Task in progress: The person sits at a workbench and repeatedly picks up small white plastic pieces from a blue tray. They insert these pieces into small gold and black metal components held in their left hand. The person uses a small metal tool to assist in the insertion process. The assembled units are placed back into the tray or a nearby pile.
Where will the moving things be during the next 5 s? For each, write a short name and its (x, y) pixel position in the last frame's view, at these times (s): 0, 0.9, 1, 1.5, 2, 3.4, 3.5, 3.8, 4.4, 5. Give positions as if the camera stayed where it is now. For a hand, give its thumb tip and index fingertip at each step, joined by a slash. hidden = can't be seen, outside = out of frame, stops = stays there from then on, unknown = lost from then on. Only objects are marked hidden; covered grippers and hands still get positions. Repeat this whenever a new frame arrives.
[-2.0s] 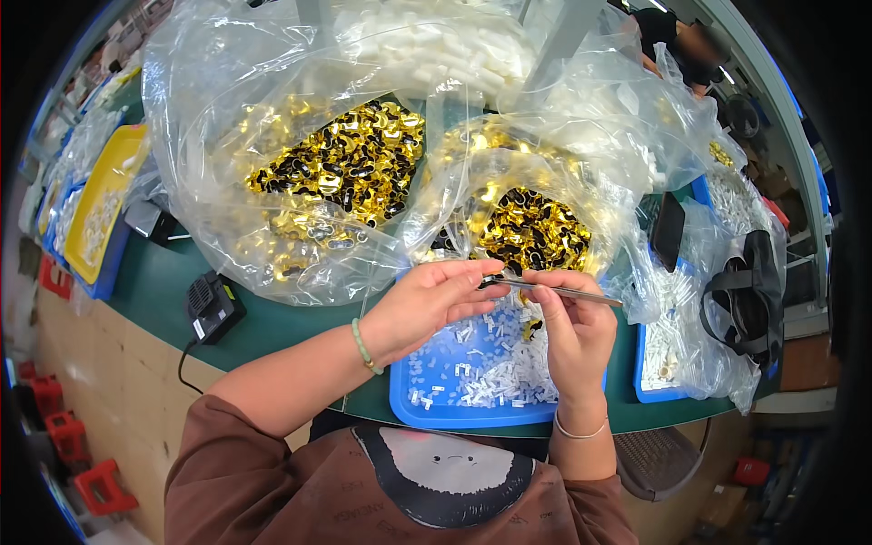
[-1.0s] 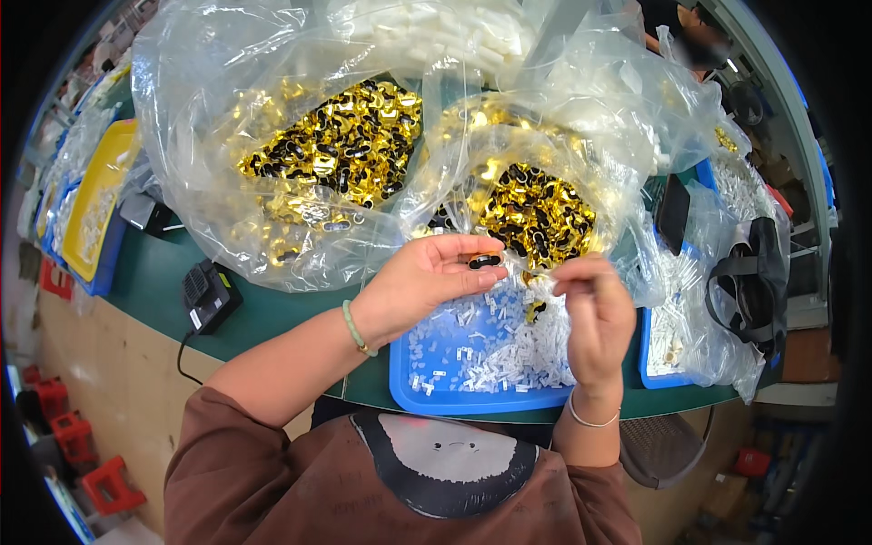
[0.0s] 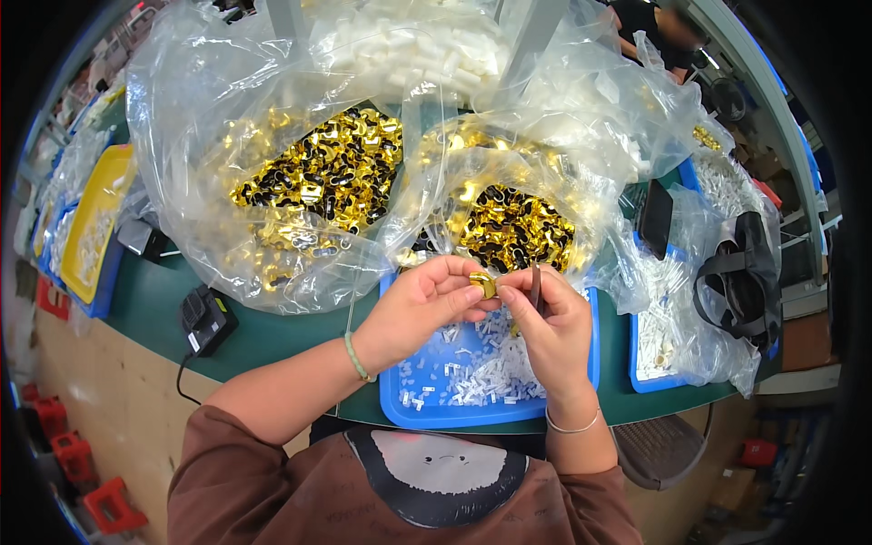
metal tweezers: (535, 289) (523, 321) (522, 321) (545, 291) (515, 313) (505, 298) (503, 305) (523, 298) (518, 303) (509, 307)
left hand: (474, 290)/(486, 273) (470, 298)/(482, 274) (471, 297)/(480, 272) (303, 183)/(385, 158) (470, 296)/(478, 286) (464, 296)/(475, 274) (462, 287)/(473, 269) (455, 268)/(480, 255) (464, 279)/(491, 273) (471, 283)/(494, 277)
right hand: (505, 292)/(505, 286) (498, 300)/(502, 285) (496, 303)/(498, 288) (531, 299)/(528, 280) (524, 326)/(525, 312) (502, 314)/(501, 296) (498, 318)/(499, 301) (505, 302)/(505, 295) (496, 300)/(499, 292) (487, 305)/(498, 297)

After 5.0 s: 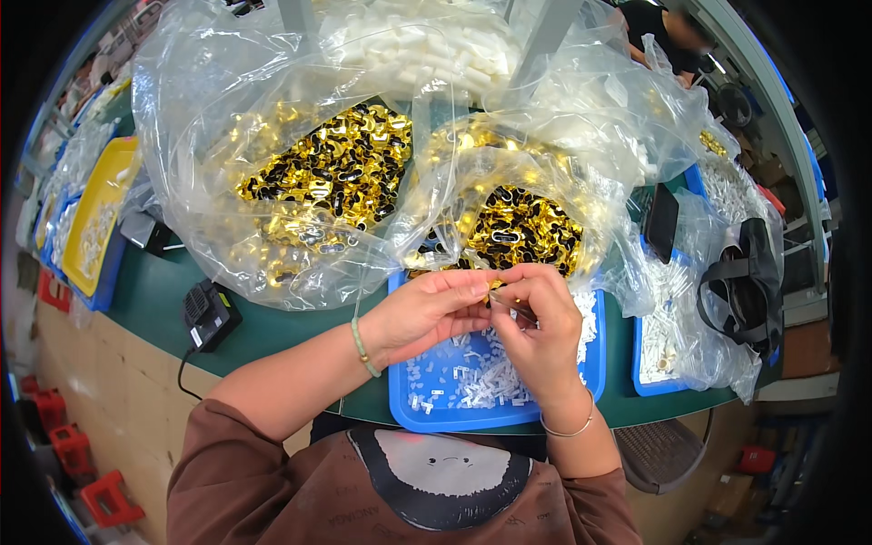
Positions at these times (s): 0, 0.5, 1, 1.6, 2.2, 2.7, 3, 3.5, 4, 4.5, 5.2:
metal tweezers: (518, 308) (524, 305) (512, 310) (503, 317) (507, 315) (529, 292) (496, 343) (472, 358) (491, 340) (524, 307) (544, 296)
gold and black metal component: (493, 289) (490, 292) hidden hidden (482, 308) (480, 288) (470, 259) (470, 264) (468, 263) (473, 269) (488, 293)
left hand: (480, 284)/(502, 277) (474, 280)/(501, 278) (480, 306)/(504, 294) (482, 308)/(503, 305) (481, 309)/(501, 304) (478, 303)/(491, 275) (468, 266)/(483, 253) (464, 262)/(478, 246) (461, 260)/(476, 243) (465, 266)/(481, 251) (484, 300)/(491, 280)
right hand: (496, 306)/(508, 298) (503, 306)/(506, 278) (497, 320)/(493, 291) (487, 325)/(484, 299) (493, 319)/(489, 296) (513, 302)/(514, 286) (493, 356)/(498, 341) (482, 369)/(487, 356) (494, 353)/(498, 340) (503, 318)/(508, 305) (511, 301)/(509, 291)

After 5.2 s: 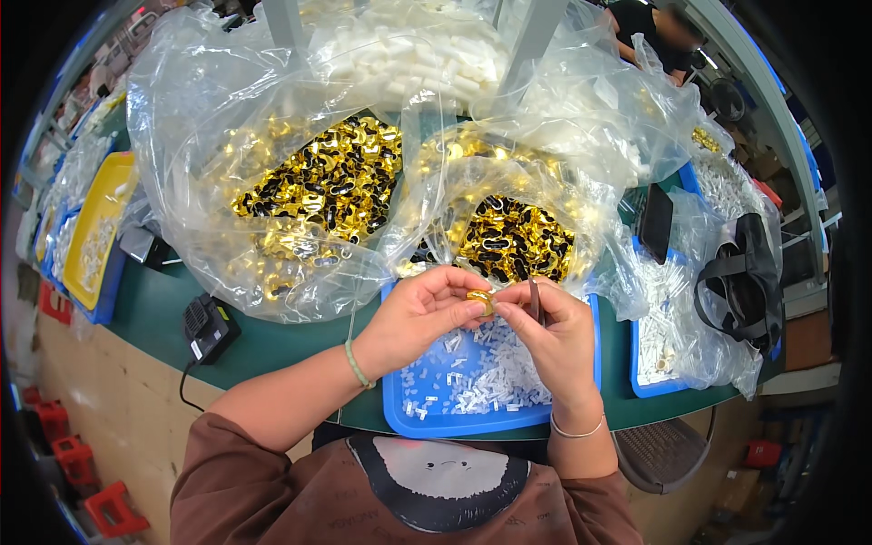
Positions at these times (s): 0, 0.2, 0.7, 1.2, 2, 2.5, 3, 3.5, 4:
metal tweezers: (535, 302) (534, 302) (521, 331) (522, 331) (523, 330) (526, 301) (508, 334) (520, 336) (566, 318)
gold and black metal component: (480, 301) (481, 301) (478, 298) (473, 292) (474, 298) (473, 288) (473, 292) (471, 289) (437, 257)
left hand: (476, 308)/(483, 288) (475, 310)/(483, 290) (472, 309)/(476, 287) (471, 304)/(476, 279) (471, 311)/(474, 286) (465, 285)/(479, 271) (464, 284)/(479, 276) (460, 276)/(486, 275) (392, 231)/(441, 223)
right hand: (503, 308)/(501, 298) (501, 311)/(502, 301) (499, 315)/(501, 298) (493, 311)/(493, 294) (494, 313)/(497, 300) (510, 305)/(504, 282) (497, 313)/(491, 290) (502, 312)/(491, 282) (536, 296)/(530, 265)

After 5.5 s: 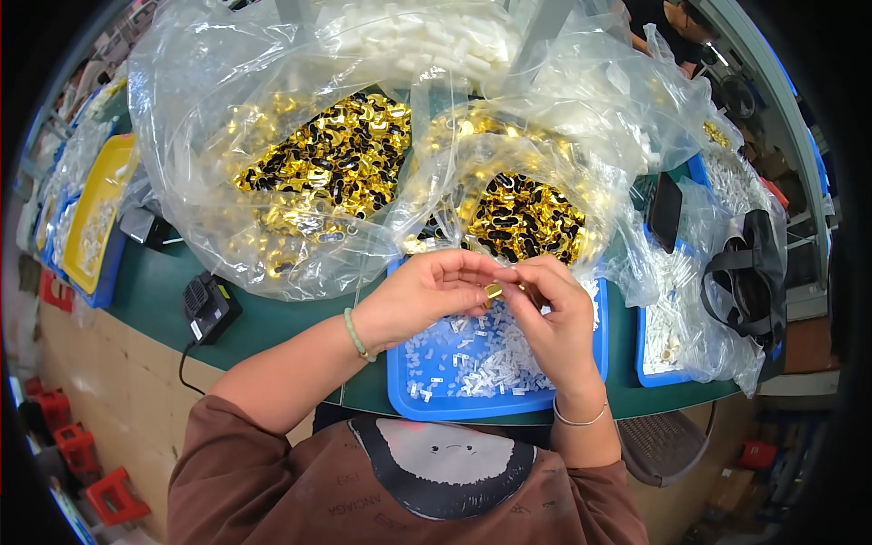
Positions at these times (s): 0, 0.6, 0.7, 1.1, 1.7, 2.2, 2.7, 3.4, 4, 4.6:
metal tweezers: (531, 294) (541, 285) (541, 286) (524, 281) (527, 288) (538, 279) (517, 294) (511, 298) (517, 290) (508, 294)
gold and black metal component: (493, 290) (490, 269) (490, 269) (495, 277) (495, 279) (498, 279) (487, 283) (481, 286) stops
left hand: (482, 289)/(498, 274) (471, 271)/(491, 257) (470, 268)/(491, 255) (477, 275)/(497, 260) (476, 277)/(497, 262) (478, 276)/(501, 263) (478, 288)/(495, 274) stops
right hand: (508, 290)/(506, 273) (517, 284)/(513, 267) (519, 283)/(516, 263) (507, 287)/(516, 257) (504, 290)/(511, 268) (508, 289)/(514, 264) (495, 298)/(497, 275) (488, 304)/(491, 282) (494, 300)/(502, 280) (489, 305)/(497, 286)

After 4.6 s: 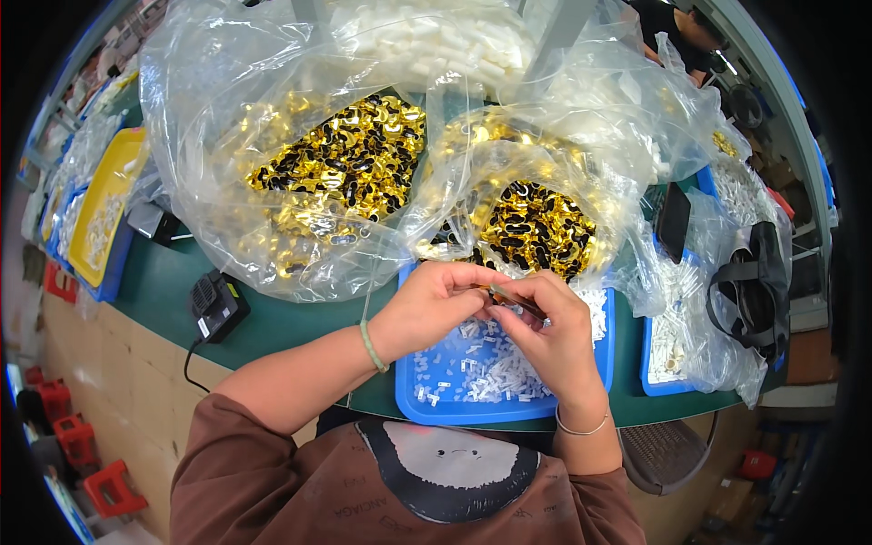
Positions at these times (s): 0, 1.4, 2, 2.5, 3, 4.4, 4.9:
metal tweezers: (518, 301) (483, 338) (491, 344) (544, 281) (547, 285) (557, 285) (518, 318)
gold and black metal component: (490, 294) (480, 267) (478, 269) (502, 279) (502, 284) (506, 296) hidden
left hand: (485, 295)/(509, 283) (481, 273)/(495, 251) (484, 283)/(497, 254) (490, 276)/(513, 262) (491, 283)/(509, 266) (500, 301)/(515, 280) (449, 279)/(478, 255)
right hand: (499, 312)/(508, 293) (489, 357)/(496, 340) (494, 348)/(500, 340) (519, 294)/(518, 294) (518, 295)/(520, 296) (518, 307)/(517, 302) (508, 320)/(509, 308)

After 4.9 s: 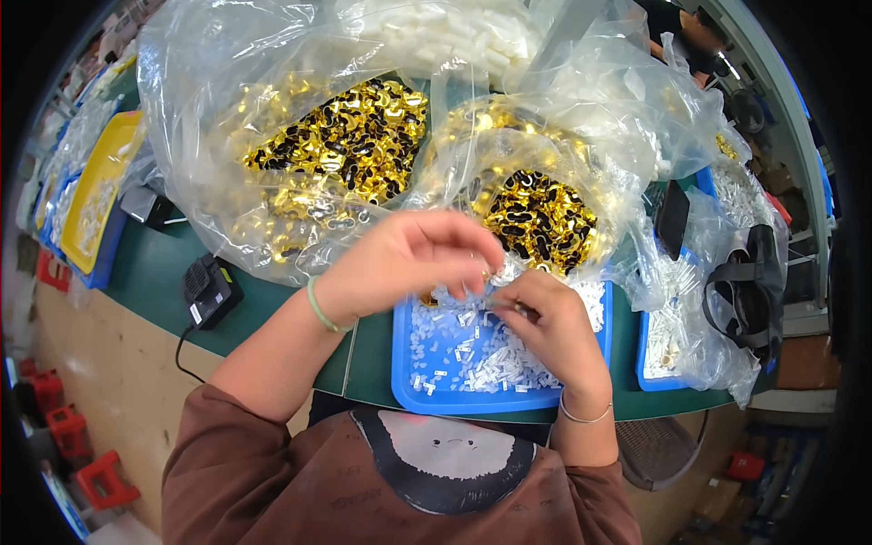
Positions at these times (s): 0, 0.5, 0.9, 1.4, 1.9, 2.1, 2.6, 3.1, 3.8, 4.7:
metal tweezers: (518, 308) (488, 316) (484, 317) (542, 286) (543, 278) (543, 277) (546, 271) (546, 273) (539, 282) (540, 285)
gold and black metal component: hidden hidden (479, 257) (495, 265) (506, 269) (506, 270) (509, 274) stops
left hand: (452, 266)/(481, 242) (433, 311)/(449, 290) (474, 260)/(492, 241) (485, 265)/(501, 238) (495, 268)/(513, 253) (496, 272)/(514, 258) (497, 278)/(516, 263) (498, 282)/(515, 267) (499, 296)/(520, 268) (500, 288)/(524, 268)
right hand: (507, 310)/(508, 298) (495, 329)/(497, 317) (499, 326)/(501, 315) (520, 299)/(519, 287) (523, 287)/(522, 275) (524, 289)/(521, 277) (525, 286)/(521, 282) (522, 292)/(519, 282) (514, 293)/(515, 271) (518, 292)/(523, 266)

